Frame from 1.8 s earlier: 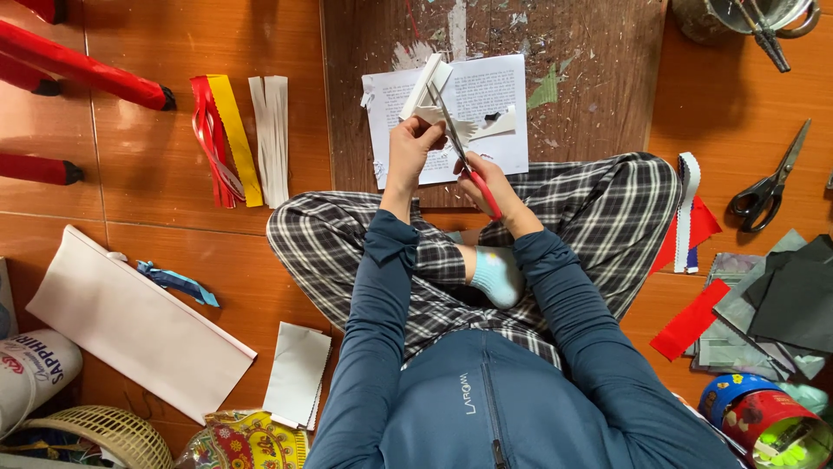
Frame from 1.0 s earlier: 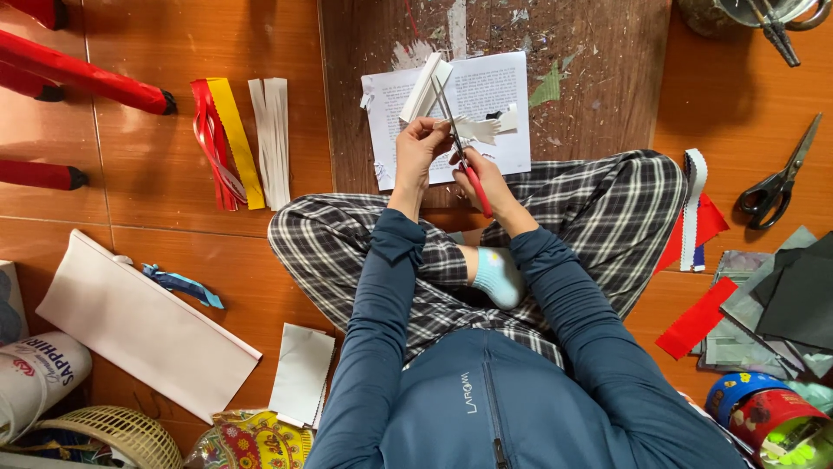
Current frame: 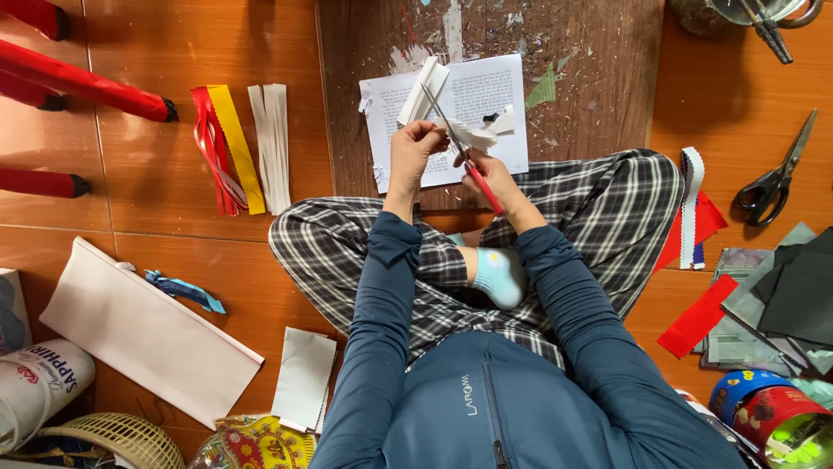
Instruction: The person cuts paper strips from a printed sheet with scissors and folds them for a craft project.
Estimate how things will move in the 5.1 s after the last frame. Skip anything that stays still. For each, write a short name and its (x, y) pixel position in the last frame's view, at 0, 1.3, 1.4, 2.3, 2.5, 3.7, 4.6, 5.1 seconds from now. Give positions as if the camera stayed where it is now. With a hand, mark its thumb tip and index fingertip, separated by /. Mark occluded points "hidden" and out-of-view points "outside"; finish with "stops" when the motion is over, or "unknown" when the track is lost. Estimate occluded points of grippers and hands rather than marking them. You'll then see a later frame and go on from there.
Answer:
red-handled scissors: (465, 156) (580, 70) (579, 96) stops
fringed white paper cutout: (470, 137) (442, 127) (446, 130) (461, 162) (466, 144) hidden (484, 179) (498, 183)
left hand: (444, 129)/(441, 130) (427, 107)/(424, 103) (434, 110)/(434, 103) (463, 156)/(465, 120) (466, 154)/(466, 116) (449, 179)/(448, 176) (442, 145)/(442, 141) (428, 139)/(430, 136)
right hand: (460, 184)/(467, 177) (554, 101)/(572, 78) (527, 100)/(531, 88) (462, 142)/(468, 148) (471, 144)/(474, 150) (470, 165)/(474, 172) (459, 150)/(455, 145) (475, 150)/(469, 141)

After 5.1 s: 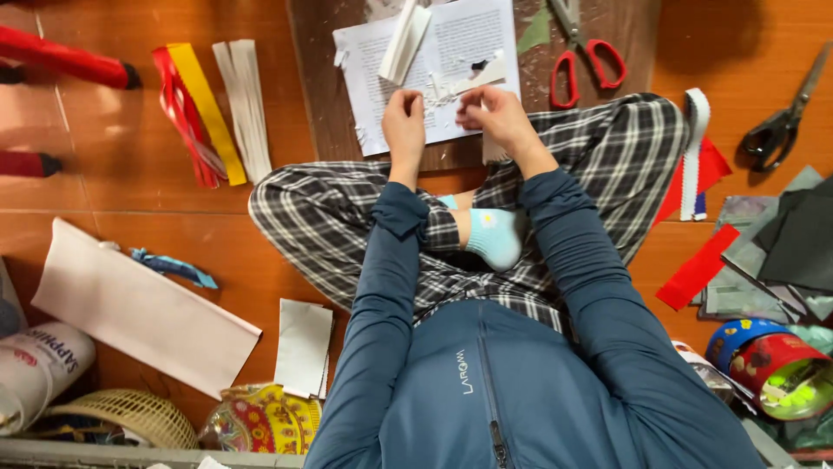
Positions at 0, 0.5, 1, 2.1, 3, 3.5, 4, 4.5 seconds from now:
fringed white paper cutout: (493, 146) (482, 178) (473, 180) (461, 119) (444, 132) (443, 123) (447, 116) (500, 88)
left hand: (418, 101)/(419, 97) (419, 114)/(426, 107) (420, 112)/(424, 106) (451, 122)/(454, 118) (448, 107)/(447, 108) (436, 103)/(430, 102) (438, 100)/(434, 102) (423, 94)/(422, 96)
right hand: (468, 111)/(462, 101) (453, 153)/(453, 150) (445, 153)/(452, 149) (458, 112)/(459, 79) (449, 123)/(451, 119) (464, 105)/(460, 104) (456, 133)/(457, 131) (489, 95)/(489, 99)

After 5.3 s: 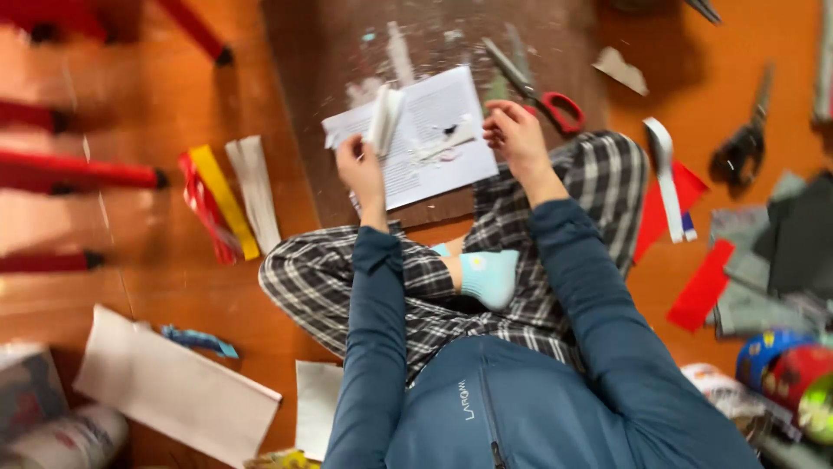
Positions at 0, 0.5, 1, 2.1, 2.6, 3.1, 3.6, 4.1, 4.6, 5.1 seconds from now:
red-handled scissors: (535, 98) (535, 98) (535, 98) (535, 98) (519, 73) (510, 84) (415, 193) (410, 182) stops
folded white paper strip: (383, 120) (370, 119) (411, 148) (440, 184) (412, 145) (360, 124) (351, 138) (373, 140) stops
left hand: (371, 142)/(360, 134) (366, 141)/(355, 138) (402, 174)/(390, 169) (436, 174)/(440, 176) (421, 161)/(420, 165) (384, 149)/(383, 159) (374, 144)/(373, 150) (392, 150)/(390, 154) stops
right hand: (494, 109)/(490, 100) (631, 297)/(628, 302) (431, 173)/(418, 178) (438, 152)/(438, 152) (517, 101)/(528, 66) (504, 116)/(522, 76) (412, 207)/(412, 199) (407, 199)/(411, 193) (420, 204)/(413, 193) (424, 203)/(414, 194)

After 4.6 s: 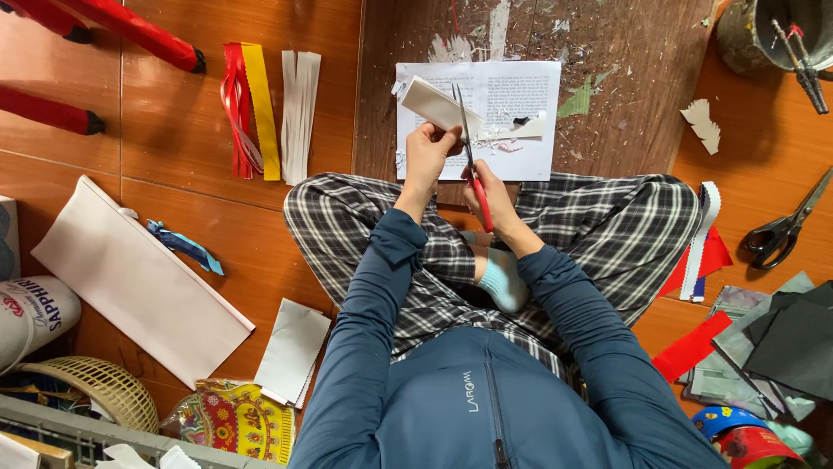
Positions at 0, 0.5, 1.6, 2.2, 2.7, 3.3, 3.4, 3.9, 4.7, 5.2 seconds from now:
red-handled scissors: (471, 165) (472, 163) (485, 153) (479, 158) (482, 158) (479, 168) stops
folded white paper strip: (439, 107) (442, 105) (453, 126) (447, 117) (456, 110) (466, 105) (467, 105) (468, 116) (464, 123) (467, 125)
left hand: (458, 126)/(453, 130) (459, 123)/(454, 126) (475, 128)/(469, 134) (474, 126)/(469, 134) (475, 127)/(469, 127) (472, 130)/(459, 120) (471, 133)/(458, 123) (470, 143)/(462, 137) (465, 129)/(458, 131) (467, 129)/(461, 135)

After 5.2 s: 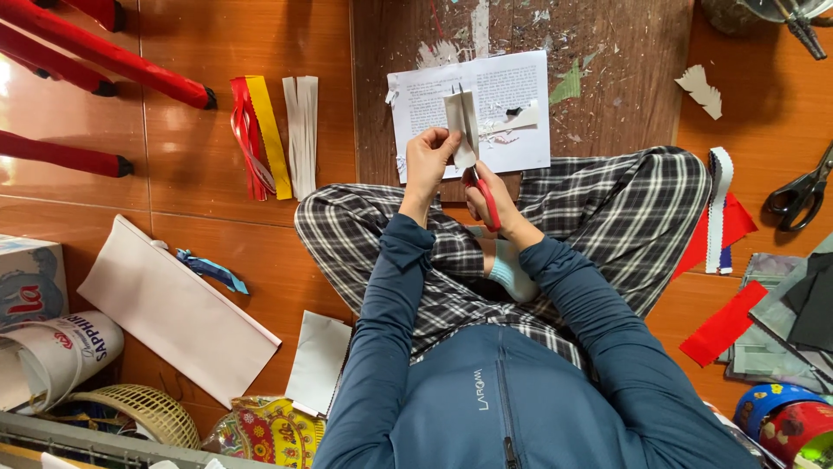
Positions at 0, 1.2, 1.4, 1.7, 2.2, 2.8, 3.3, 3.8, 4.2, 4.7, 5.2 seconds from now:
red-handled scissors: (474, 169) (473, 169) (471, 167) (471, 163) (474, 157) (478, 151) (480, 153) (485, 152) (486, 137) (488, 131) (503, 120)
folded white paper strip: (461, 128) (463, 141) (461, 142) (461, 148) (463, 156) (480, 161) (443, 159) (443, 152) (449, 139) (452, 138) (465, 158)
left hand: (460, 132)/(456, 138) (459, 124)/(460, 127) (456, 124)/(461, 127) (458, 129)/(462, 132) (462, 140)/(467, 141) (473, 140)/(467, 139) (464, 131)/(463, 129) (462, 132)/(464, 129) (461, 124)/(467, 119) (465, 111)/(467, 110) (485, 142)/(484, 140)
right hand: (469, 190)/(462, 183) (461, 188)/(455, 184) (463, 188)/(457, 183) (465, 187)/(460, 183) (467, 182)/(463, 180) (472, 160)/(460, 168) (477, 183)/(475, 164) (488, 178)/(485, 161) (486, 164)/(482, 145) (480, 150)/(481, 139) (483, 137)/(491, 116)

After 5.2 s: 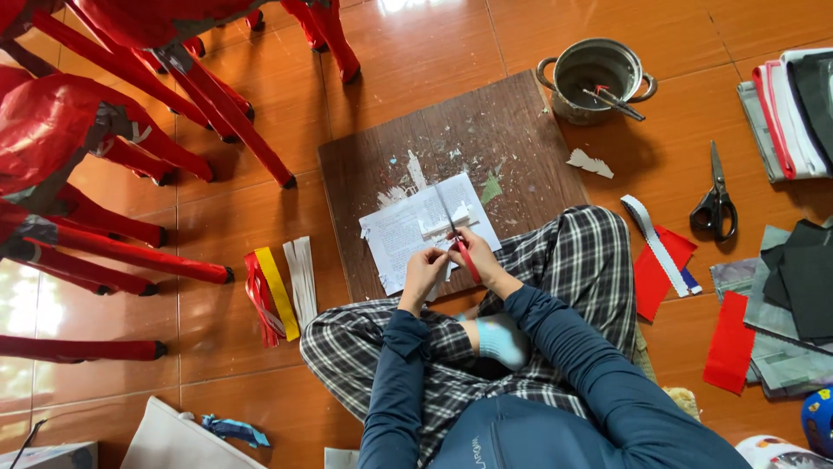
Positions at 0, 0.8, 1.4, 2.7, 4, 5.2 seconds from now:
red-handled scissors: (457, 237) (457, 260) (437, 275) stops
folded white paper strip: (439, 274) (438, 262) (416, 259) (421, 266) stops
left hand: (450, 258)/(450, 256) (436, 257)/(434, 258) (416, 258)/(409, 248) (422, 254)/(420, 253) stops
right hand: (446, 253)/(447, 236) (443, 281)/(447, 265) (433, 287)/(429, 286) (435, 294)/(432, 291) stops

